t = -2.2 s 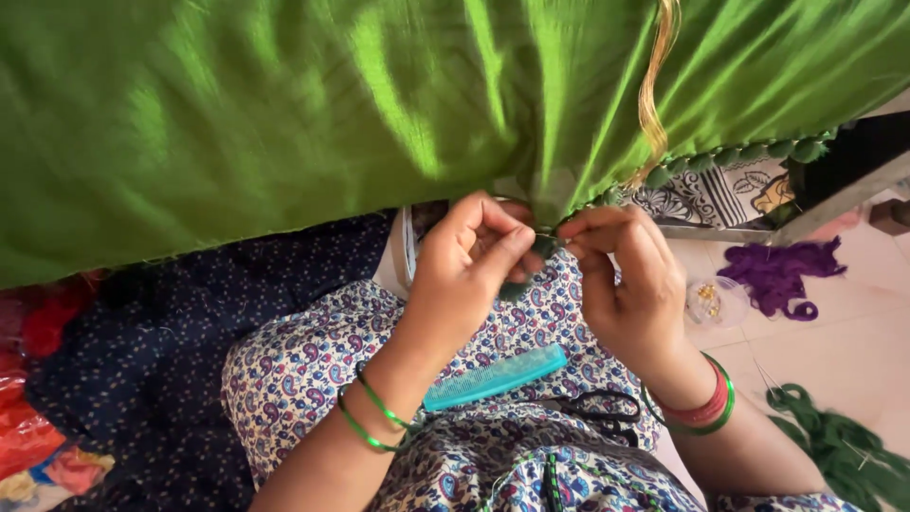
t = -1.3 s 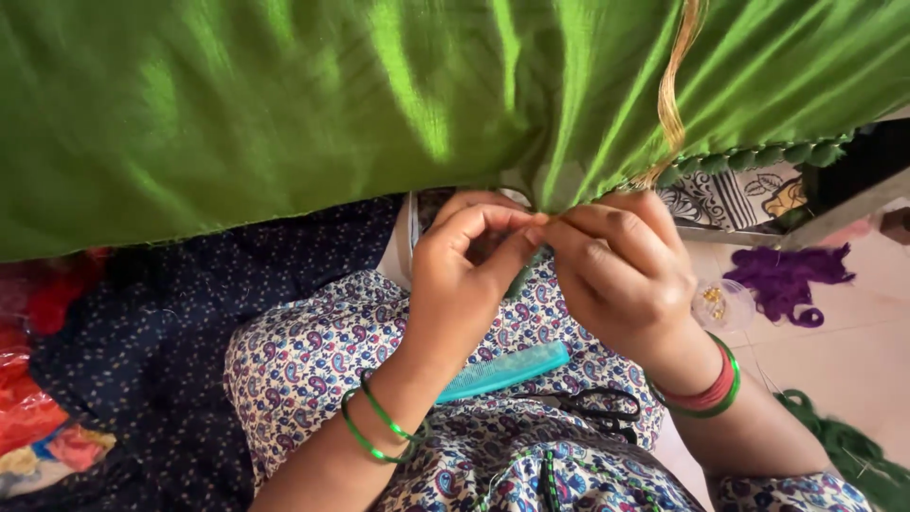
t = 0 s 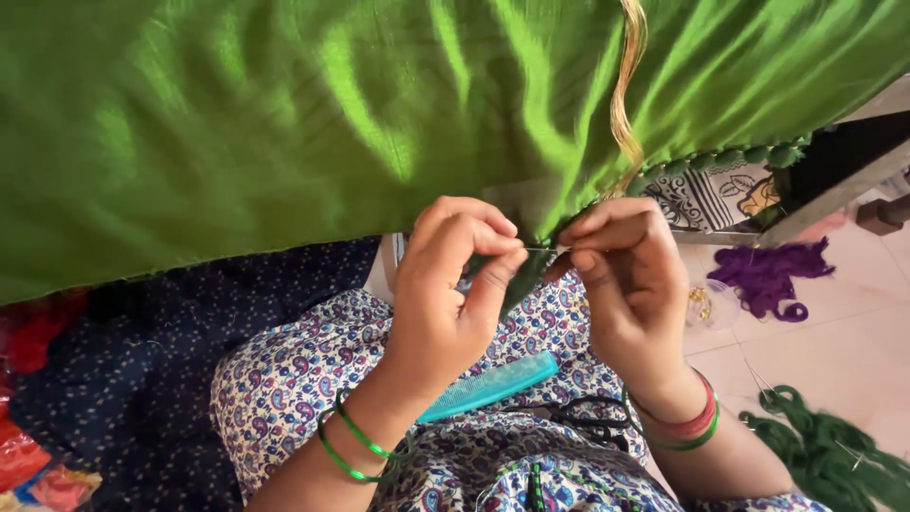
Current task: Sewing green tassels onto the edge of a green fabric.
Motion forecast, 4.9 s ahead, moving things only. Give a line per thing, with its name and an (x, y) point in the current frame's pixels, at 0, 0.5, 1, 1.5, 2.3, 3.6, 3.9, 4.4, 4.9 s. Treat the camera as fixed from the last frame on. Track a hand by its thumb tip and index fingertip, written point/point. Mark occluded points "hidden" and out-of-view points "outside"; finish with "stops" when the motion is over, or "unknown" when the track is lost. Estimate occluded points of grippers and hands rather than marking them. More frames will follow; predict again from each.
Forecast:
black-handled scissors: (580, 417) (580, 417) (616, 434) (632, 441) (619, 308) (611, 219) (610, 228) (571, 402) (569, 435)
long dark green thread bundle: (525, 277) (511, 276) (503, 290) (488, 287) (473, 289) (480, 298) (484, 300) (443, 301) (443, 315)
left hand: (527, 256)/(514, 252) (500, 251)/(493, 254) (502, 259)/(499, 256) (503, 212)/(502, 214) (473, 212)/(472, 213) (509, 215)/(523, 215) (515, 217)/(526, 215) (425, 261)/(442, 261) (417, 256)/(417, 245)
right hand: (571, 250)/(574, 244) (557, 261)/(553, 257) (579, 437)/(564, 414) (683, 486)/(666, 451) (659, 377)/(661, 360) (653, 290)/(696, 234) (641, 304)/(689, 253) (627, 430)/(618, 395) (507, 351)/(489, 342)

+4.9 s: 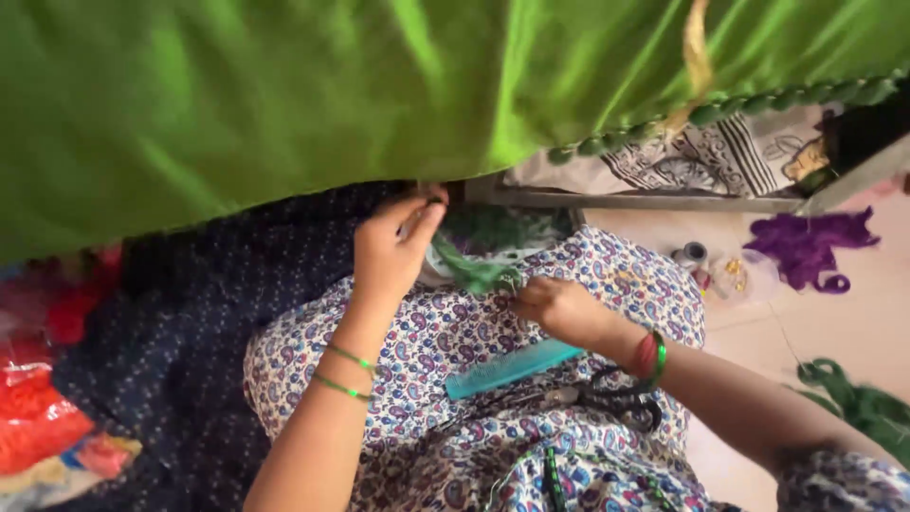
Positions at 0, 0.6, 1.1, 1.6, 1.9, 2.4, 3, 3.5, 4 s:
long dark green thread bundle: (472, 270) (582, 241) (781, 242) (571, 244) (572, 244) (572, 244) hidden hidden (603, 191)
left hand: (446, 204)/(446, 194) (572, 168)/(579, 151) (551, 305)/(548, 302) (544, 176)/(552, 168) (562, 197)/(572, 191) (564, 205)/(573, 189) (570, 189)/(576, 196) (594, 197)/(608, 185) (597, 157)/(612, 194)
right hand: (537, 309)/(518, 300) (635, 235)/(636, 224) (854, 198)/(811, 189) (583, 197)/(577, 190) (594, 196)/(591, 199) (599, 198)/(596, 204) (581, 190)/(579, 194) (651, 173)/(640, 150) (658, 186)/(641, 180)

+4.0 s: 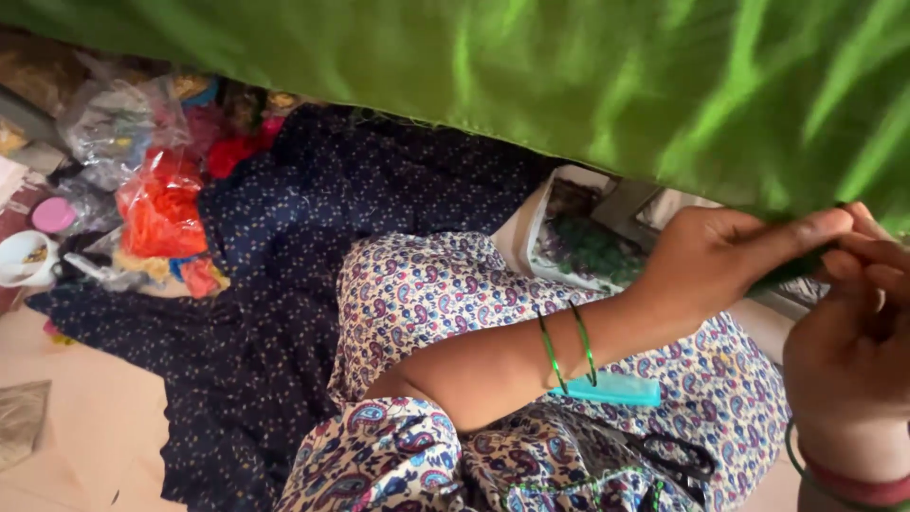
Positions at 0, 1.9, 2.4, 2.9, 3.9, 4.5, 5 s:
turquoise comb: (604, 388) (604, 388) (604, 388) (604, 388) (604, 388) (604, 388) (591, 401)
long dark green thread bundle: (789, 270) hidden hidden (730, 421) (676, 282) (697, 312) (713, 298)
left hand: (811, 234)/(801, 276) (769, 225)/(774, 239) (736, 237)/(753, 253) (724, 262)/(746, 251) (706, 211)/(716, 248) (760, 257)/(743, 277) (764, 253)/(770, 259)

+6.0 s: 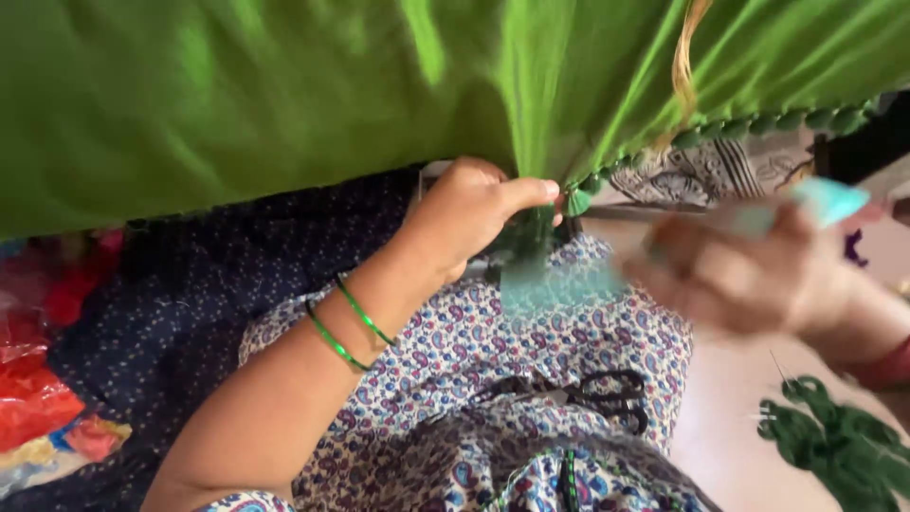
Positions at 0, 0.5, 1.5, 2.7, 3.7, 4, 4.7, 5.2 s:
turquoise comb: (675, 249) (672, 260) (664, 242) (682, 216) (530, 377) stops
long dark green thread bundle: (526, 245) (537, 253) (535, 242) (545, 277) (530, 288) (544, 256) (549, 256) (552, 246)
left hand: (552, 190)/(557, 212) (558, 203)/(560, 218) (553, 204)/(555, 220) (552, 201)/(560, 218) (532, 246)/(538, 237) (557, 219)/(565, 215) (561, 222)/(560, 216) (559, 213)/(561, 208)
right hand: (646, 259)/(619, 254) (654, 254)/(613, 240) (656, 245)/(609, 225) (677, 233)/(639, 195) (550, 208)/(533, 210) (562, 230)/(541, 236) outside (734, 16)/(729, 11)

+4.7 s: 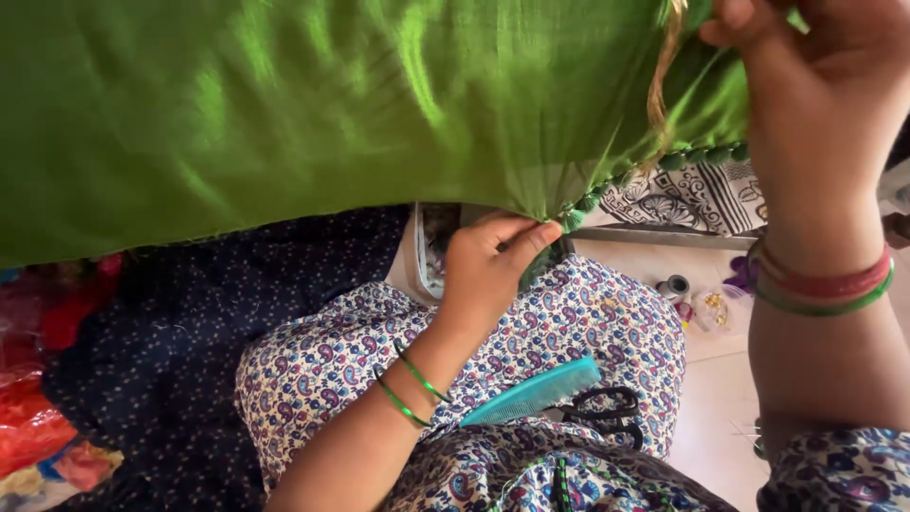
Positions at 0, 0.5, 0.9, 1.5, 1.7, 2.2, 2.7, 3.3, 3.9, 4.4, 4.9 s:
long dark green thread bundle: (540, 265) (543, 255) (541, 254) (526, 263) (533, 250) (534, 242) (538, 238) (541, 241) (544, 243) (545, 243) (512, 274)
thin gold thread strand: hidden hidden (672, 91) (575, 265) (593, 235) (556, 256) hidden hidden (531, 279) (537, 268) (551, 220)
left hand: (551, 231)/(550, 225) (550, 223)/(551, 218) (546, 221)/(544, 218) (522, 208)/(537, 209) (522, 208)/(536, 209) (529, 210)/(547, 209) (526, 205)/(543, 206) (542, 217)/(560, 225) (537, 210)/(555, 216) (537, 211)/(556, 215) (543, 224)/(553, 221)
right hand: (732, 9)/(732, 13) (708, 38)/(704, 33) (692, 125)/(681, 108) (640, 300)/(625, 296) (751, 279)/(726, 284) (573, 272)/(571, 270) (771, 296)/(734, 273) (541, 298)/(521, 236) (543, 308)/(558, 253) (570, 298)/(569, 273) (580, 230)/(567, 220)

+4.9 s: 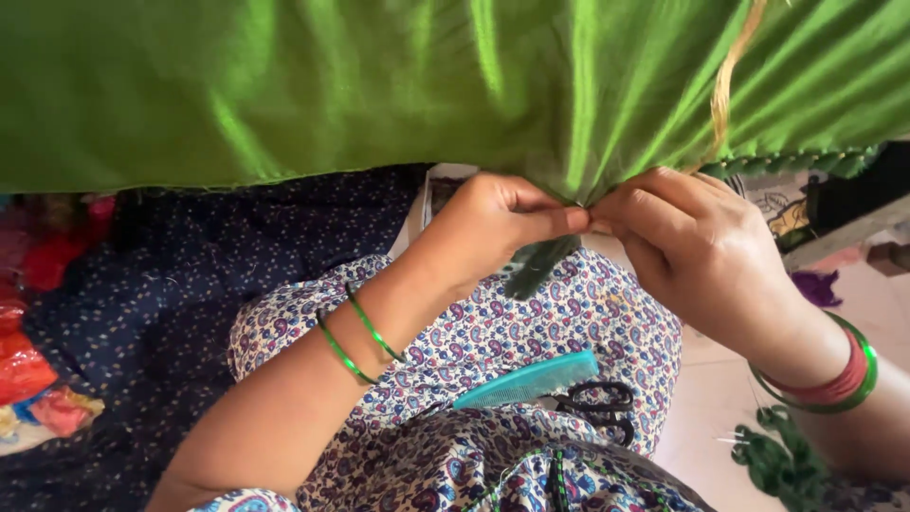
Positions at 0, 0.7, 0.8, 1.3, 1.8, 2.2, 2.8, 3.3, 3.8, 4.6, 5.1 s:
long dark green thread bundle: (537, 265) (539, 237) (534, 241) (541, 245) (538, 242) (525, 223) (517, 238) (539, 235) (537, 242) (553, 243) (553, 243)
thin gold thread strand: (587, 213) (545, 183) (543, 178) (567, 204) (563, 200) (559, 197) (552, 205) (556, 200) (562, 211) (554, 204) (550, 208)
left hand: (577, 217)/(586, 215) (548, 206)/(556, 199) (543, 201)/(552, 185) (557, 212)/(562, 209) (548, 216)/(549, 202) (553, 215)/(548, 196) (544, 220)/(541, 207) (547, 212)/(546, 205) (548, 218)/(542, 206) (551, 223)/(532, 199) (534, 214)/(525, 209)
right hand: (619, 227)/(607, 215) (556, 177)/(533, 164) (551, 166)/(537, 155) (578, 192)/(576, 165) (591, 218)/(561, 207) (575, 187)/(558, 175) (593, 225)/(560, 208) (568, 194)/(563, 169) (585, 225)/(591, 209) (576, 214)/(572, 214) (574, 218)/(571, 219)

